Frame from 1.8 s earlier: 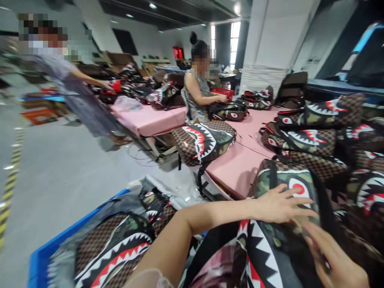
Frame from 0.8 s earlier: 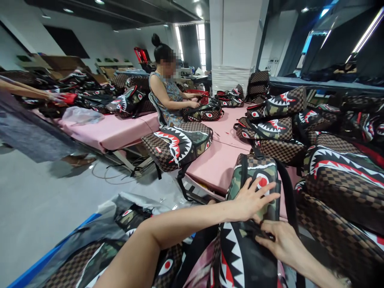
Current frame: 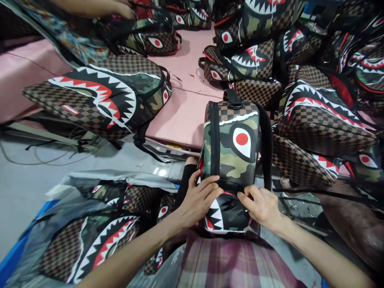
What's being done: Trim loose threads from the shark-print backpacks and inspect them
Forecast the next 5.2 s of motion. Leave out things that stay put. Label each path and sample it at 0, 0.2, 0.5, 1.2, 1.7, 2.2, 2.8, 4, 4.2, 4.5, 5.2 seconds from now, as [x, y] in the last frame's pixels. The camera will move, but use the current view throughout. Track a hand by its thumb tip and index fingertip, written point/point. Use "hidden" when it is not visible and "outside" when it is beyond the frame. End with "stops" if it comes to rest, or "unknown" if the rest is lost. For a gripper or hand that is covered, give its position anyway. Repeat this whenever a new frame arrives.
shark-print checkered and camo backpack: [232, 164] [231, 163] [230, 162] [232, 184] [250, 108] [255, 92] [247, 125] [234, 114] [230, 110] [229, 126] [226, 136]
small black thread snips: hidden hidden hidden [263, 183] [327, 186] [330, 80] outside hidden hidden hidden hidden
left hand: [216, 193]/[223, 193] [213, 199]/[223, 202] [215, 197]/[222, 203] [229, 135]/[228, 133] [230, 139]/[228, 150] unknown
right hand: [247, 196]/[238, 195] [245, 203]/[235, 201] [244, 203]/[236, 203] [251, 178]/[259, 159] [298, 162]/[310, 147] [307, 83]/[323, 57] [367, 13]/[359, 22] unknown

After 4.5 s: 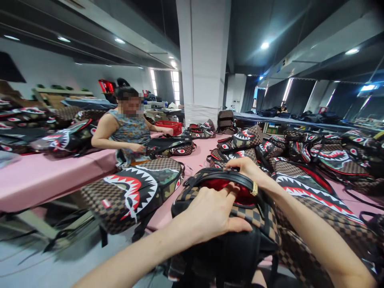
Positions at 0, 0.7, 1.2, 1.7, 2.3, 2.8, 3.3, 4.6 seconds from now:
shark-print checkered and camo backpack: [225, 228] [224, 236] [236, 219] [231, 223] [249, 242] [227, 241] [225, 242] [230, 217]
small black thread snips: hidden hidden [273, 219] [261, 225] [251, 224] [247, 224] [247, 233] hidden
left hand: [249, 229]/[239, 193] [243, 240]/[246, 232] [260, 175]/[249, 181] [196, 200]/[191, 217] [234, 181]/[238, 179] [216, 218]/[222, 226] [212, 222]/[220, 233] [245, 176]/[245, 179]
right hand: [227, 174]/[227, 176] [222, 172]/[228, 177] [262, 215]/[269, 227] [247, 221]/[255, 234] [289, 193]/[285, 194] [237, 225]/[245, 232] [240, 232]/[244, 239] [247, 196]/[246, 195]

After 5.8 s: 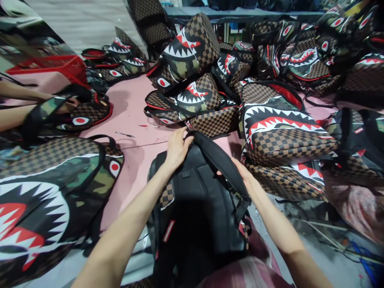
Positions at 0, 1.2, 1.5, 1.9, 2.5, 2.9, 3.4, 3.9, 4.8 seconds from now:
shark-print checkered and camo backpack: [198, 204] [199, 203] [204, 201] [173, 225] [188, 217] [189, 231] [192, 229] [200, 221] [196, 220]
small black thread snips: hidden hidden hidden hidden [192, 163] [198, 175] [212, 204] hidden hidden
right hand: [229, 159]/[219, 166] [224, 162]/[220, 170] [228, 163]/[228, 165] [207, 194]/[202, 185] [196, 162]/[191, 159] [196, 177]/[198, 174] [216, 202]/[207, 206] [230, 215]/[211, 213] [195, 201]/[197, 204]

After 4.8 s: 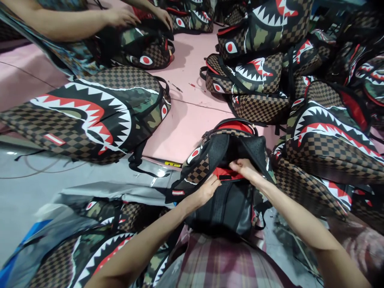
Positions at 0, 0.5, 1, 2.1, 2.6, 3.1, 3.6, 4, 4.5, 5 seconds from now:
small black thread snips: hidden hidden hidden hidden [246, 170] [248, 170] [255, 158] hidden hidden hidden
left hand: [221, 184]/[219, 188] [221, 185]/[219, 187] [226, 175]/[229, 171] [222, 165]/[224, 170] [232, 155]/[232, 160] [242, 157]/[240, 158] [239, 155]/[240, 157] [231, 155]/[235, 150] [231, 154]/[234, 150] [225, 166]/[229, 163]
right hand: [229, 167]/[228, 171] [229, 175]/[229, 176] unknown

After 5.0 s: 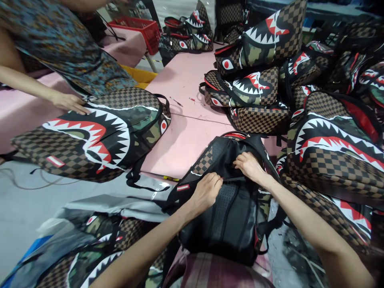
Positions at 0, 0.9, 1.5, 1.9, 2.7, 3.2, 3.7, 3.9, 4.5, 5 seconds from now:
shark-print checkered and camo backpack: [223, 200] [223, 198] [224, 197] [224, 197] [223, 193] [212, 156] [211, 162] [209, 162] [221, 172] [215, 181]
small black thread snips: hidden hidden hidden hidden hidden [342, 188] [244, 218] [241, 218] [206, 228] [266, 234]
left hand: [220, 185]/[225, 181] [218, 185]/[224, 182] [219, 185]/[224, 182] [219, 185]/[224, 181] [223, 175]/[224, 172] [213, 134]/[214, 127] [180, 205]/[184, 185] [181, 208]/[186, 185] [204, 219]/[211, 208] [185, 228]/[193, 216]
right hand: [235, 166]/[235, 167] [231, 163]/[232, 163] [231, 164]/[233, 164] [230, 163]/[233, 164] [232, 153]/[232, 154] [315, 180]/[306, 172] [238, 214]/[232, 206] [240, 214]/[236, 201] [206, 225]/[206, 227] [265, 228]/[259, 224]

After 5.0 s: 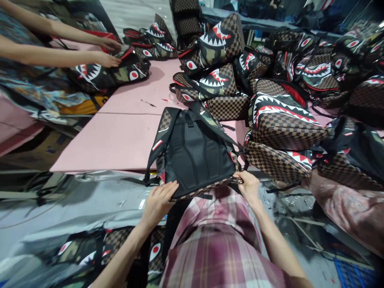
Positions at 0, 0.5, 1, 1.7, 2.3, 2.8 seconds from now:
shark-print checkered and camo backpack: [193, 152] [195, 154] [182, 158] stops
small black thread snips: [239, 180] [242, 169] [233, 171] [239, 162] [233, 159] [240, 156]
left hand: [174, 197]/[180, 186] [172, 167]/[174, 168] [171, 184]/[173, 184] [226, 154]/[225, 157] [225, 150]/[220, 156] [225, 149]/[220, 157]
right hand: [238, 175]/[234, 175] [231, 167]/[232, 167] [225, 171]/[224, 171] [228, 162]/[227, 162] [233, 160]/[233, 158] [238, 158]/[236, 157]

